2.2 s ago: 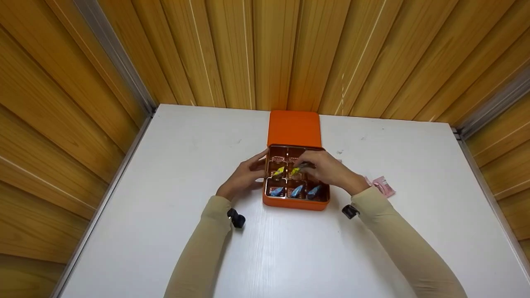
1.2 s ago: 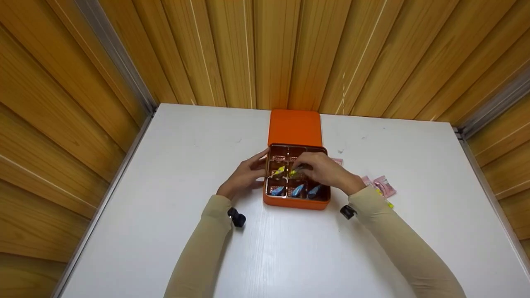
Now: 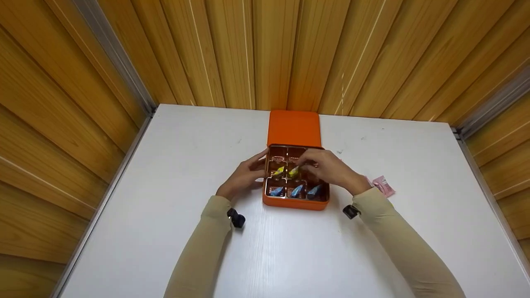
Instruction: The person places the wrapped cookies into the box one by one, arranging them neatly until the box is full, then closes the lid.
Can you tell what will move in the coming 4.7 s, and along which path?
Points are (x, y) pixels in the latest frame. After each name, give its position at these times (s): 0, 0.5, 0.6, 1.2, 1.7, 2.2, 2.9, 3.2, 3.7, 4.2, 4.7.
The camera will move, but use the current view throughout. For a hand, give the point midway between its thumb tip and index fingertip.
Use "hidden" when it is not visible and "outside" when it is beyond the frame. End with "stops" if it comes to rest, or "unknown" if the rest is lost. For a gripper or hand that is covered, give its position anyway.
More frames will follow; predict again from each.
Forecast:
right hand: (304, 170) (312, 167) (314, 167) (326, 167) (337, 169) (350, 173) (369, 181) (375, 184) (378, 192) (381, 199) (382, 203)

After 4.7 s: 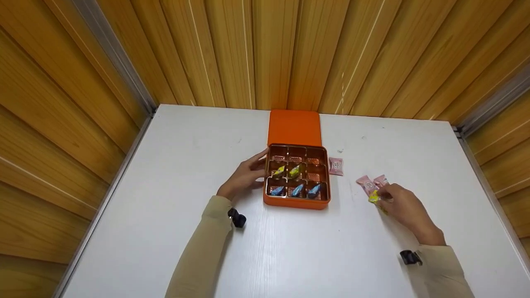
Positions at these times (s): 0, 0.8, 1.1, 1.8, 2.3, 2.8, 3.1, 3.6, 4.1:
yellow wrapped cookie: (379, 200) (380, 202) (381, 200) (383, 199) (384, 198) (381, 193) (376, 189) (366, 182) (357, 177)
right hand: (382, 202) (382, 207) (382, 203) (385, 201) (386, 200) (383, 195) (378, 193) (367, 186) (358, 181)

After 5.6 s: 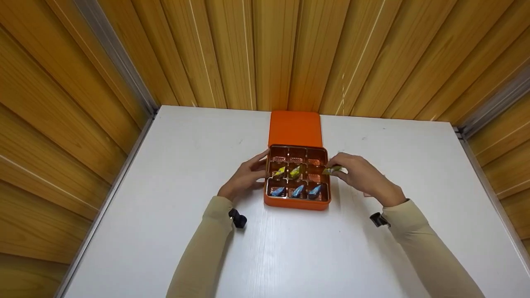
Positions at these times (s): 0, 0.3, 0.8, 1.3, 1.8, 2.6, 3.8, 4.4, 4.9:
yellow wrapped cookie: (333, 171) (329, 171) (326, 171) (321, 172) (319, 174) stops
right hand: (334, 176) (332, 176) (327, 177) (323, 178) (321, 179) (320, 181) (328, 176) (337, 175) (346, 176)

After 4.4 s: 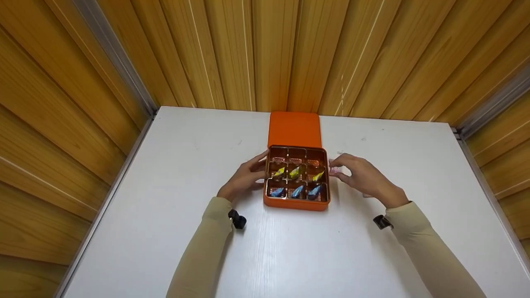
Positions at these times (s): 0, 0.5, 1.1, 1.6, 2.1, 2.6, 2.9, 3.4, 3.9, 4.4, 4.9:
right hand: (336, 175) (345, 176) (354, 177) (362, 178) (371, 178) (381, 178) (384, 181) (384, 186) (384, 188) (387, 187) (388, 183)

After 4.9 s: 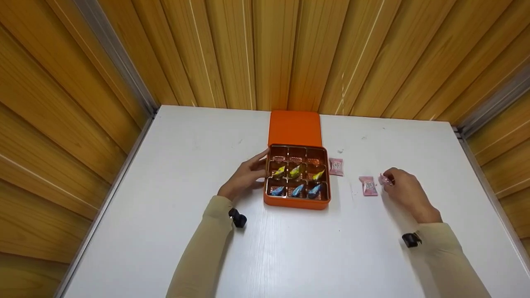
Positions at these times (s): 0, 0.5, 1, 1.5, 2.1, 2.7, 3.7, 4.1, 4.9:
pink wrapped cookie: (385, 180) (385, 177) (384, 174) (377, 169) (363, 164) (346, 159) (321, 153) (312, 153) (297, 149)
right hand: (388, 182) (388, 178) (387, 176) (381, 171) (368, 165) (351, 160) (324, 155) (316, 154) (300, 151)

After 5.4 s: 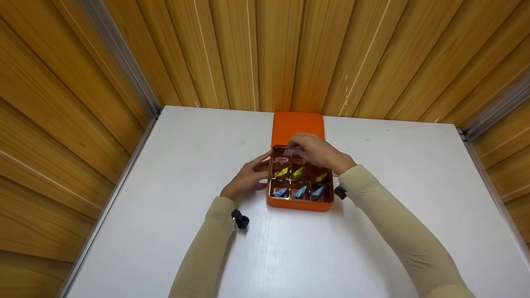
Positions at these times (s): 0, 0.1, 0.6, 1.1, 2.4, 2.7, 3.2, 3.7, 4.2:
pink wrapped cookie: (291, 152) (290, 152) (284, 155) (282, 157) stops
right hand: (294, 153) (292, 153) (286, 156) (283, 159) (285, 160) (289, 160) (300, 158) (312, 157) (327, 158)

